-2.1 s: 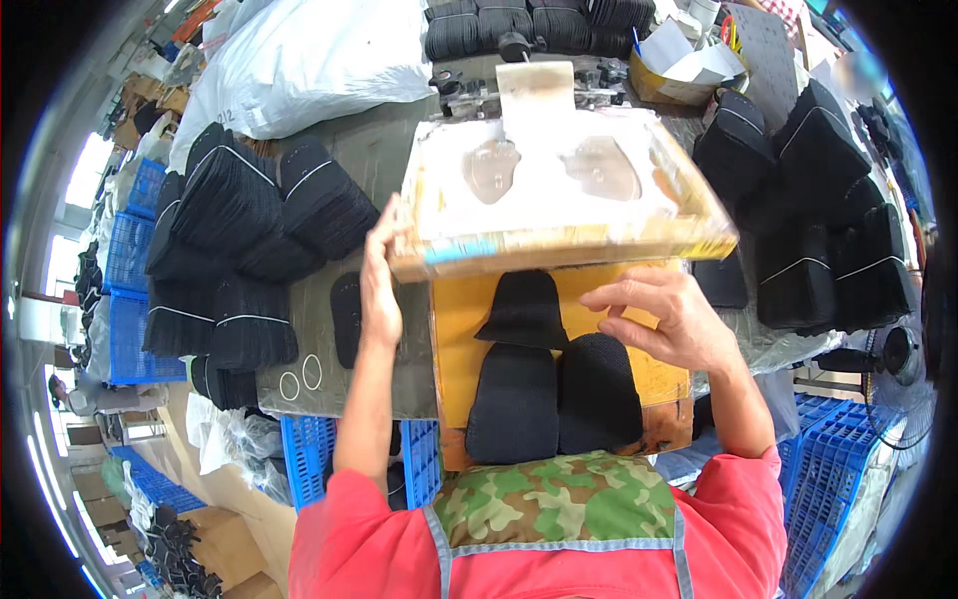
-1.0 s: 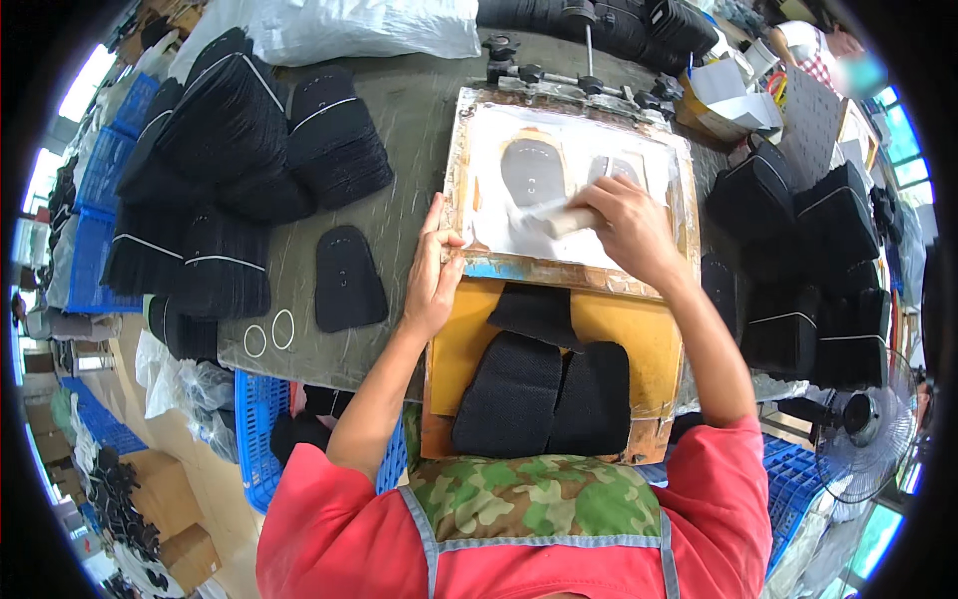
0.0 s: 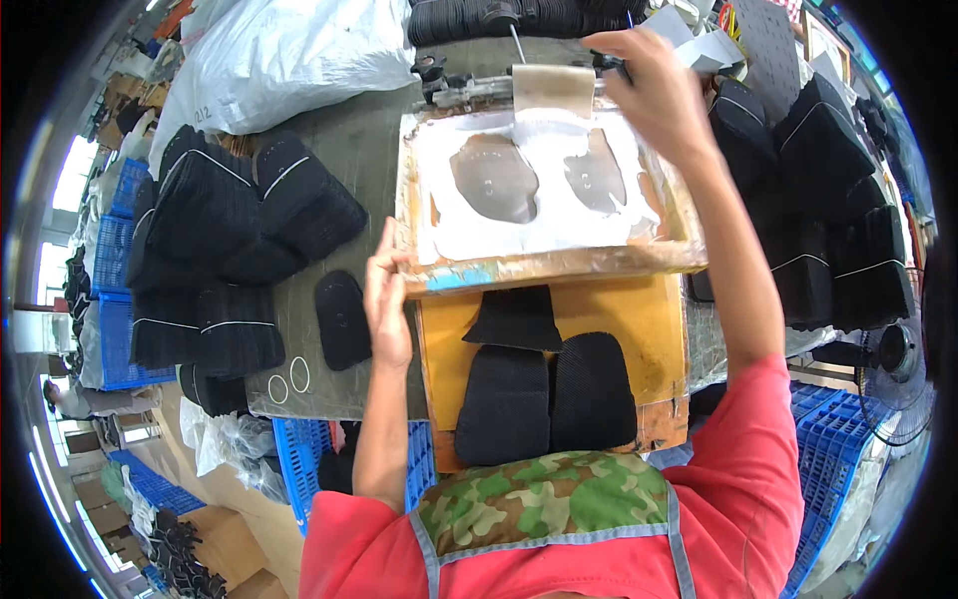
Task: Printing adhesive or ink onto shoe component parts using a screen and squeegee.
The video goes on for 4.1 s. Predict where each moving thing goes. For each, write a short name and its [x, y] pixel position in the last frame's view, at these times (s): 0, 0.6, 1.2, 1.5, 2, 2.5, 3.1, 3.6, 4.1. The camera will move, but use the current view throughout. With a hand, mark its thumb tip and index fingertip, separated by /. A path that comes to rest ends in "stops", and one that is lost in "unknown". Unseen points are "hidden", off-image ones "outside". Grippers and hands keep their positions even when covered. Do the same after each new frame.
wooden screen printing frame: [542, 192] [547, 118] stops
black fabric shoe piece: hidden [581, 204] [580, 188] [574, 188] [729, 238] [710, 251] [715, 244] [715, 253] [715, 253]
black fabric shoe piece: hidden [497, 203] [497, 203] [497, 203] [497, 203] [497, 196] [376, 257] [332, 323] [347, 319]
left hand: [390, 275]/[406, 255] [333, 381]/[314, 319] outside/[734, 570] outside/[754, 564] [439, 201]/[445, 183] [461, 195]/[448, 177] [353, 259]/[337, 238] [319, 326]/[313, 311] [356, 310]/[359, 287]
right hand: [609, 77]/[595, 56] [603, 191]/[604, 173] [591, 176]/[598, 156] [586, 176]/[592, 162] [747, 228]/[747, 210] [732, 243]/[734, 228] [703, 269]/[738, 231] [711, 256]/[736, 225] [555, 286]/[564, 277]

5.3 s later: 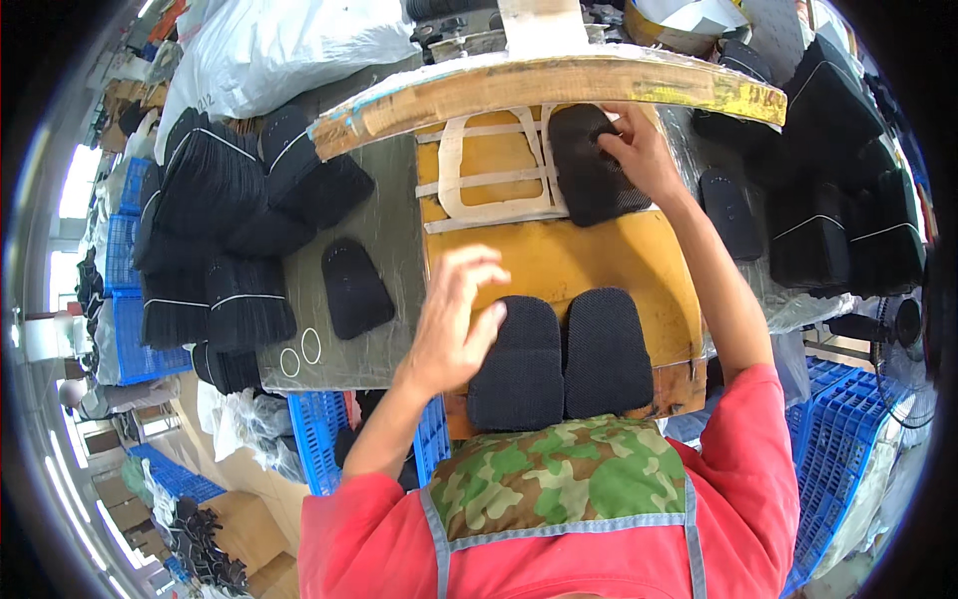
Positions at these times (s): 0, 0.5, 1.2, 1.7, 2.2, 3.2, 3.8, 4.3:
black fabric shoe piece: [593, 163] [574, 145] stops
black fabric shoe piece: [518, 362] [518, 362] [513, 362] [469, 326] [499, 168] [498, 164] stops
left hand: [489, 310]/[496, 277] [499, 349]/[510, 315] [488, 345]/[503, 326] [446, 324]/[443, 289] [486, 148]/[476, 117] [528, 156]/[511, 117] [508, 152]/[496, 114] [290, 143]/[303, 106]
right hand: [591, 141]/[594, 113] [589, 126]/[594, 95] [553, 157]/[567, 113] [547, 167]/[556, 116] [545, 169]/[544, 122] [562, 149]/[555, 120] [567, 158]/[566, 122] [676, 127]/[669, 112]

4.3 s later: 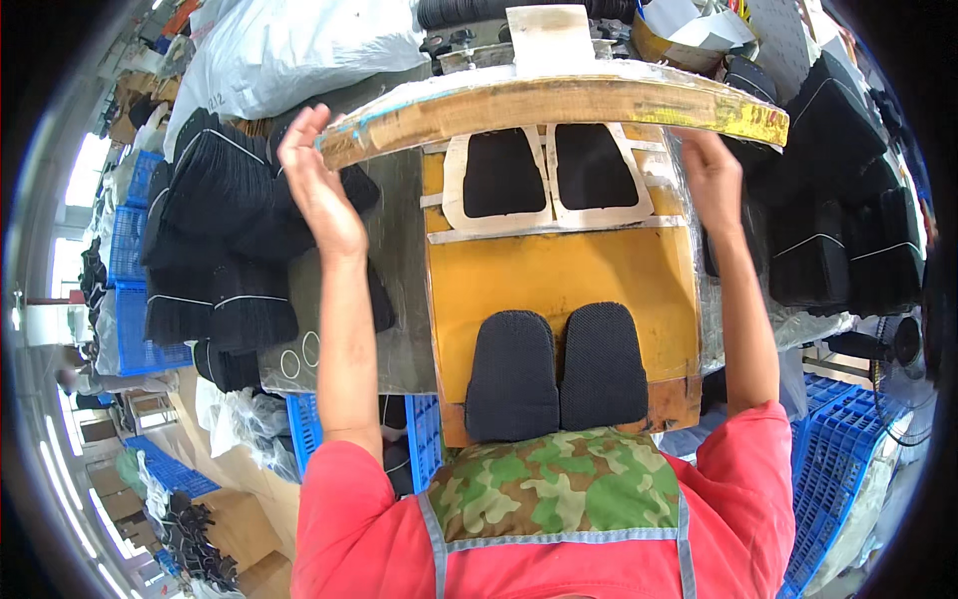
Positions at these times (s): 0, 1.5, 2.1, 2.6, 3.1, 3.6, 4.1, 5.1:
wooden screen printing frame: [554, 96] [514, 161] [494, 164] [506, 160] [515, 88] [554, 92] stops
wooden squeegee: [549, 39] [575, 132] [487, 148] [533, 69] [532, 40] stops
black fabric shoe piece: [593, 166] [593, 166] [593, 166] [593, 166] [593, 166] [600, 165] [725, 229] [728, 228]
black fabric shoe piece: [501, 172] [501, 172] [501, 172] [501, 172] [501, 172] [499, 175] [490, 178] [350, 295]
left hand: [297, 151]/[311, 113] [439, 260]/[438, 250] [440, 260]/[441, 247] [426, 253]/[434, 243] [300, 168]/[313, 116] [460, 173]/[458, 153] [437, 165]/[435, 158] [335, 304]/[337, 289]
right hand: [681, 143]/[675, 129] [610, 139]/[601, 125] [518, 141]/[505, 133] [579, 40]/[558, 16] [638, 185]/[620, 168] [619, 144]/[618, 132] [738, 213]/[739, 193] [731, 247]/[755, 211]

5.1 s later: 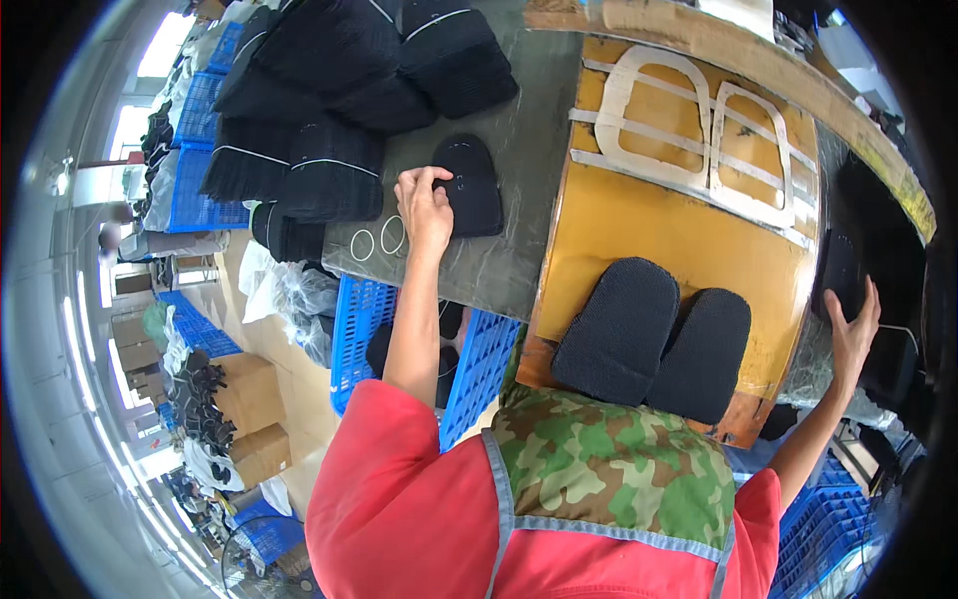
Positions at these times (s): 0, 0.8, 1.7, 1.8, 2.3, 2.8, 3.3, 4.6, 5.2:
black fabric shoe piece: [702, 355] [702, 353] [771, 191] [764, 159] [741, 151] stops
black fabric shoe piece: [617, 329] [617, 329] [617, 329] [617, 329] [620, 331] [618, 330] [651, 135] [660, 123] [665, 125]
left hand: [436, 191]/[443, 176] [485, 226]/[495, 181] [594, 312]/[618, 264] [608, 315]/[636, 268] [597, 319]/[623, 295] [591, 308]/[605, 278] [620, 110]/[636, 86] [698, 143]/[687, 92] [677, 117]/[681, 83]
right hand: [836, 295]/[866, 275] [733, 348]/[751, 297] [789, 181]/[793, 170] [776, 136]/[780, 120] [720, 135]/[736, 98] [702, 171]/[742, 110] [704, 164]/[741, 110] [721, 145]/[742, 113] [724, 145]/[744, 113]

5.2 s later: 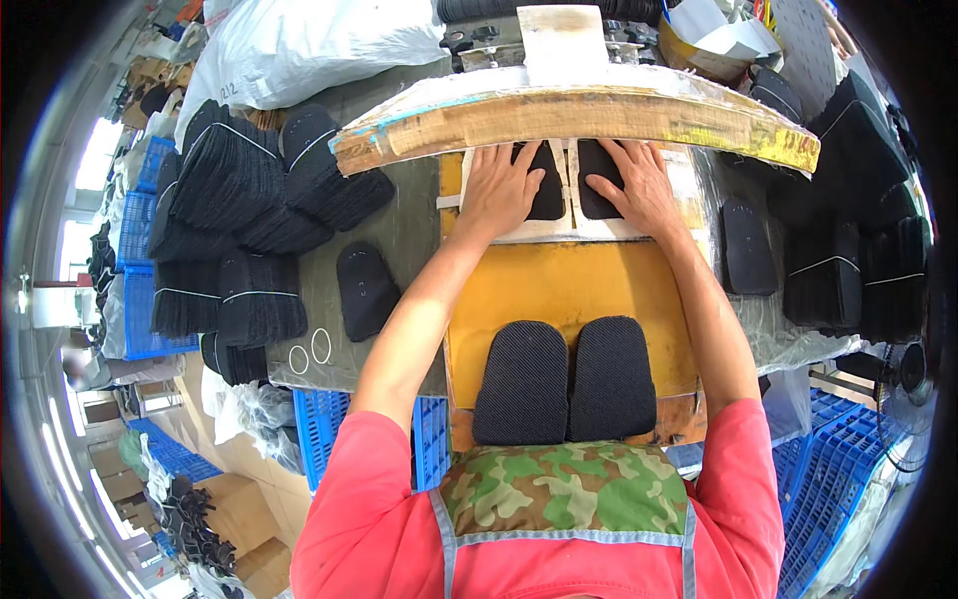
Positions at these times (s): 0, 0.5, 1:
left hand: [538, 170]/[536, 134] [538, 168]/[532, 130] [557, 206]/[558, 153]

